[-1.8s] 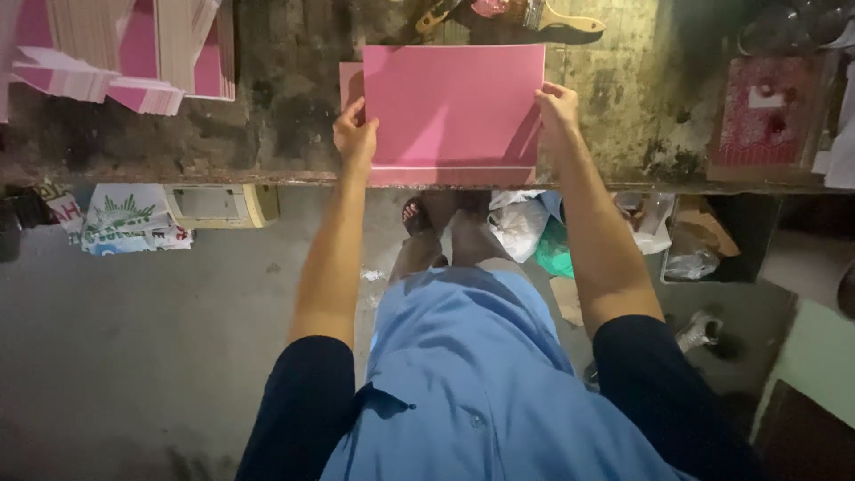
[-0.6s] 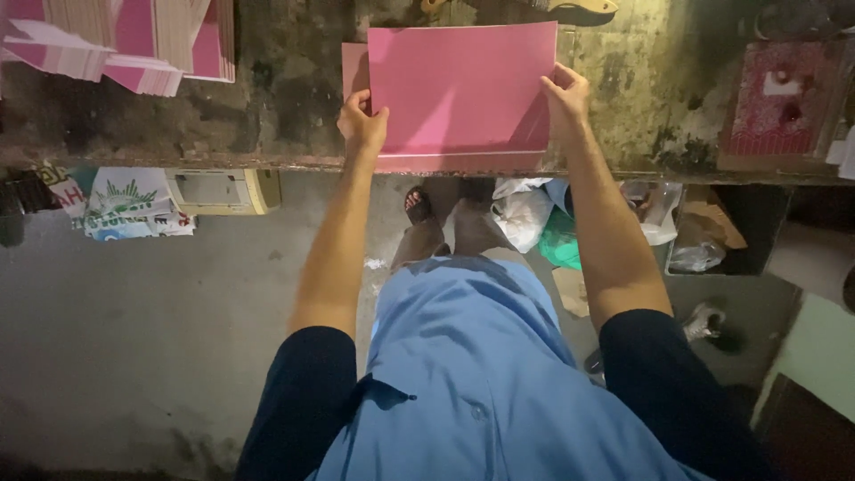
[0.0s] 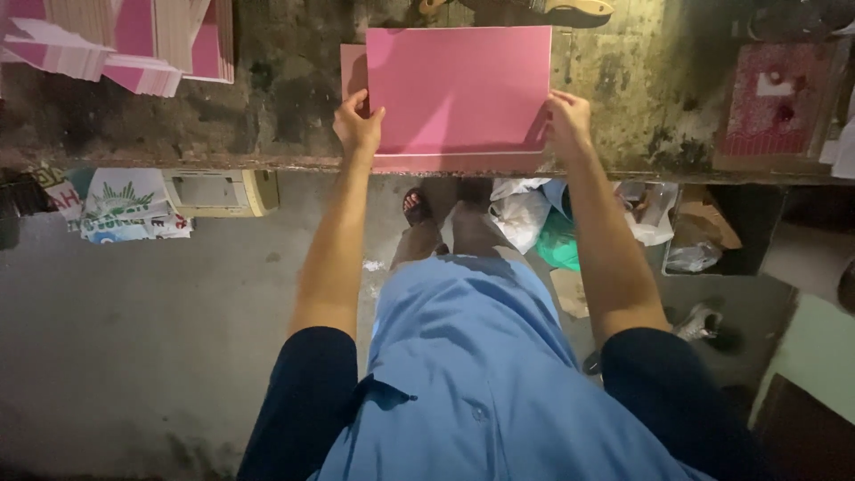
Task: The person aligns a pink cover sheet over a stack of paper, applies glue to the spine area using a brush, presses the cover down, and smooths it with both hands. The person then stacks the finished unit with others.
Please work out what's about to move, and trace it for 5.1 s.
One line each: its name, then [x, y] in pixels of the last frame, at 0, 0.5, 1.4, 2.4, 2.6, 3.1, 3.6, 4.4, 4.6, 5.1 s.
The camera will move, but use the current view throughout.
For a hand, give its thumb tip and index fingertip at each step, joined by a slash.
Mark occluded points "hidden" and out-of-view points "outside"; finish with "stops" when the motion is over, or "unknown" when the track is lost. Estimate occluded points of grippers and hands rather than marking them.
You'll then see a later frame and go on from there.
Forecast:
left hand: [382, 106]/[366, 92] [385, 108]/[374, 96] [376, 135]/[367, 126] [537, 161]/[544, 149] [512, 123]/[541, 111] [361, 165]/[376, 133] [373, 152]/[366, 128] [355, 148]/[357, 133] [362, 153]/[363, 138] [367, 149]/[361, 140]
right hand: [544, 99]/[539, 92] [551, 99]/[556, 92] [544, 137]/[547, 131] [532, 174]/[538, 163] [531, 172]/[534, 164] [527, 164]/[534, 162] [533, 158]/[549, 149] [531, 163]/[539, 151] stops

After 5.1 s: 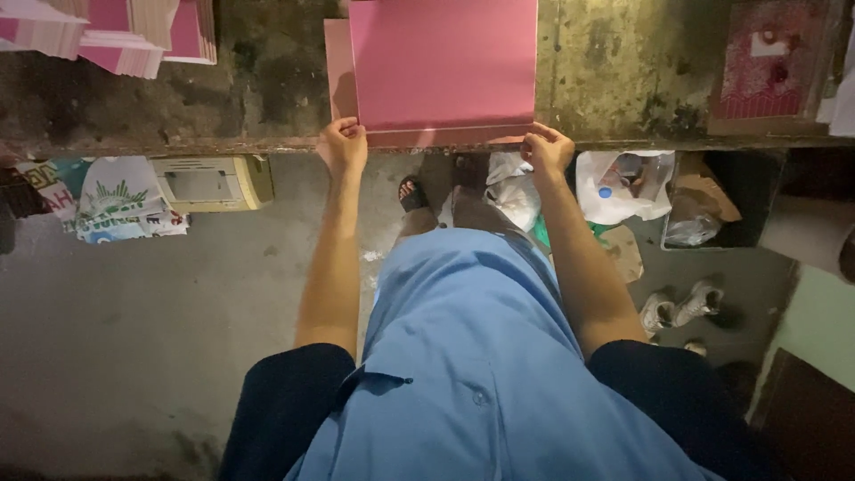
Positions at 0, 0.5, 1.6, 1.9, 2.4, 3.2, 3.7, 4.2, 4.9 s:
left hand: [357, 129]/[351, 120] [354, 128]/[358, 121] [438, 139]/[440, 123] [437, 131]/[434, 126] [435, 125]/[435, 117] [442, 131]/[439, 105] [444, 124]/[440, 104] [446, 122]/[441, 104] [446, 107]/[439, 101]
right hand: [525, 139]/[529, 123] [525, 139]/[528, 123] [530, 129]/[539, 125] [529, 128]/[539, 120] [518, 133]/[517, 125] [457, 133]/[459, 121] [453, 129]/[457, 115] [462, 117]/[463, 113] [447, 121]/[461, 89]

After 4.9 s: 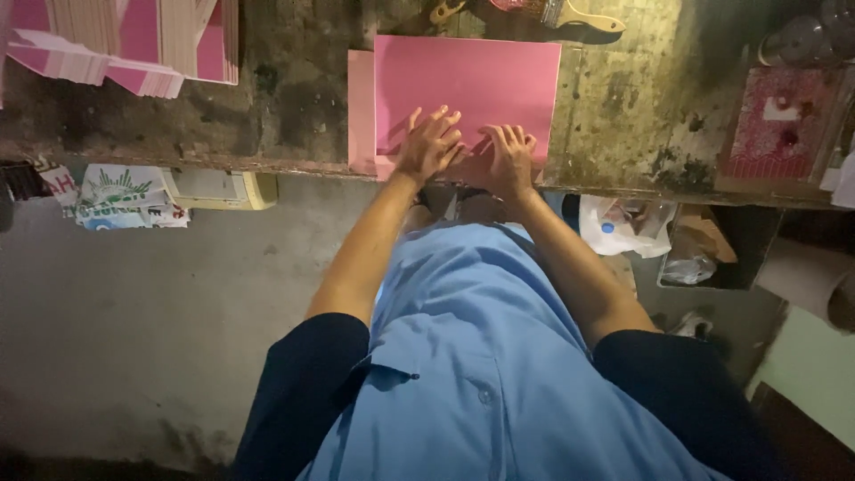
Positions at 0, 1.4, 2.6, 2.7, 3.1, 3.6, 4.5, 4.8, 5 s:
left hand: [463, 144]/[456, 138] [497, 159]/[545, 152] [525, 153]/[542, 147] [532, 151]/[543, 145] [535, 153]/[550, 122] [519, 156]/[535, 124] [503, 153]/[513, 115] [506, 153]/[517, 116] [499, 151]/[516, 115]
right hand: [463, 160]/[479, 131] [540, 163]/[542, 162] [543, 153]/[557, 148] [543, 151]/[556, 147] [540, 156]/[551, 152] [532, 154]/[549, 145] [518, 158]/[532, 130] [512, 159]/[519, 123] [512, 159]/[518, 120]

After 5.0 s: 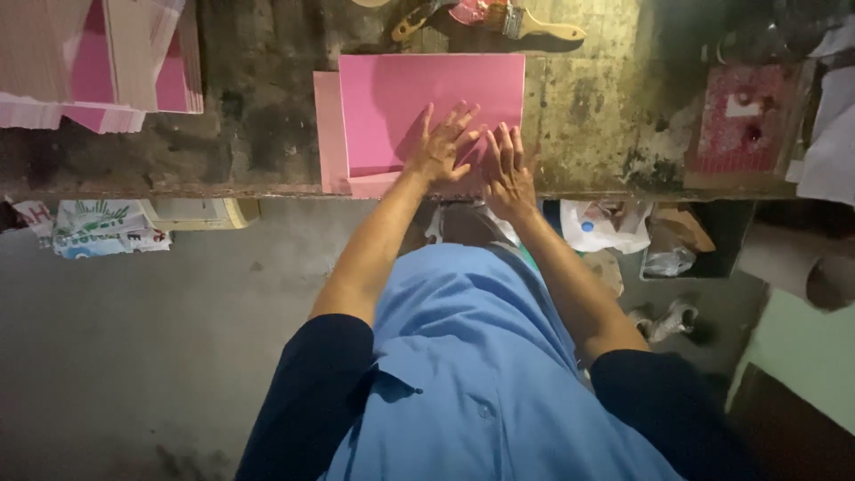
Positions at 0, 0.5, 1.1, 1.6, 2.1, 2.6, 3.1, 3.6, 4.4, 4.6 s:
left hand: [471, 162]/[484, 127] [426, 168]/[428, 125] [436, 166]/[440, 119] [406, 179]/[404, 128] [354, 192]/[360, 141] [355, 188]/[355, 143] [350, 179]/[354, 147] [363, 164]/[357, 140] [383, 161]/[380, 122] [394, 191]/[395, 131]
right hand: [483, 169]/[486, 132] [461, 169]/[461, 116] [447, 167]/[460, 113] [455, 163]/[460, 111] [386, 173]/[388, 154] [347, 186]/[351, 177] [358, 174]/[359, 168] [401, 173]/[407, 140] [393, 189]/[400, 138] [395, 183]/[404, 161]

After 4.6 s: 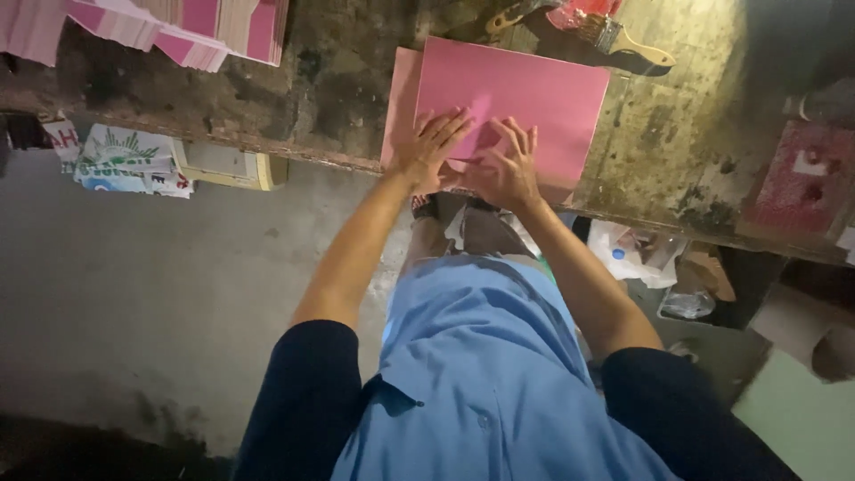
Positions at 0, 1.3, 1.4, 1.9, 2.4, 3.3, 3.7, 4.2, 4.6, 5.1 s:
left hand: [455, 181]/[473, 122] [465, 165]/[470, 115] [468, 157]/[471, 115] [461, 159]/[470, 118] [459, 153]/[471, 119] [474, 154]/[484, 116] [492, 161]/[486, 119] [502, 166]/[508, 116] stops
right hand: [461, 174]/[475, 153] [468, 166]/[477, 162] [470, 165]/[477, 163] [477, 160]/[481, 140] [474, 174]/[490, 126] [486, 159]/[504, 114] [512, 173]/[539, 124] [515, 172]/[552, 120] [528, 156]/[550, 121] [530, 144]/[542, 104]

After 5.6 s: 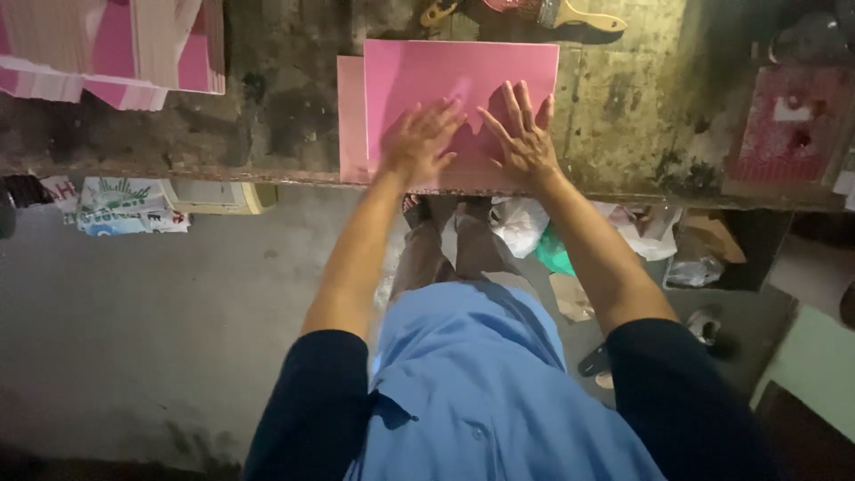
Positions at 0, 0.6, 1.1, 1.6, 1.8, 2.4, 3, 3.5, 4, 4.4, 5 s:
left hand: [454, 151]/[463, 113] [439, 148]/[428, 92] [438, 165]/[430, 96] [434, 151]/[430, 96] [452, 158]/[434, 96] [448, 160]/[446, 101] [449, 157]/[448, 103] [444, 173]/[448, 106] [443, 153]/[449, 104] [446, 146]/[451, 104] [457, 151]/[445, 102]
right hand: [477, 153]/[478, 104] [484, 147]/[486, 100] [465, 156]/[492, 93] [468, 160]/[485, 97] [463, 158]/[483, 95] [469, 145]/[495, 88] [468, 161]/[482, 101] [471, 142]/[490, 95] [479, 150]/[483, 104] [502, 136]/[501, 99] [495, 135]/[504, 91]

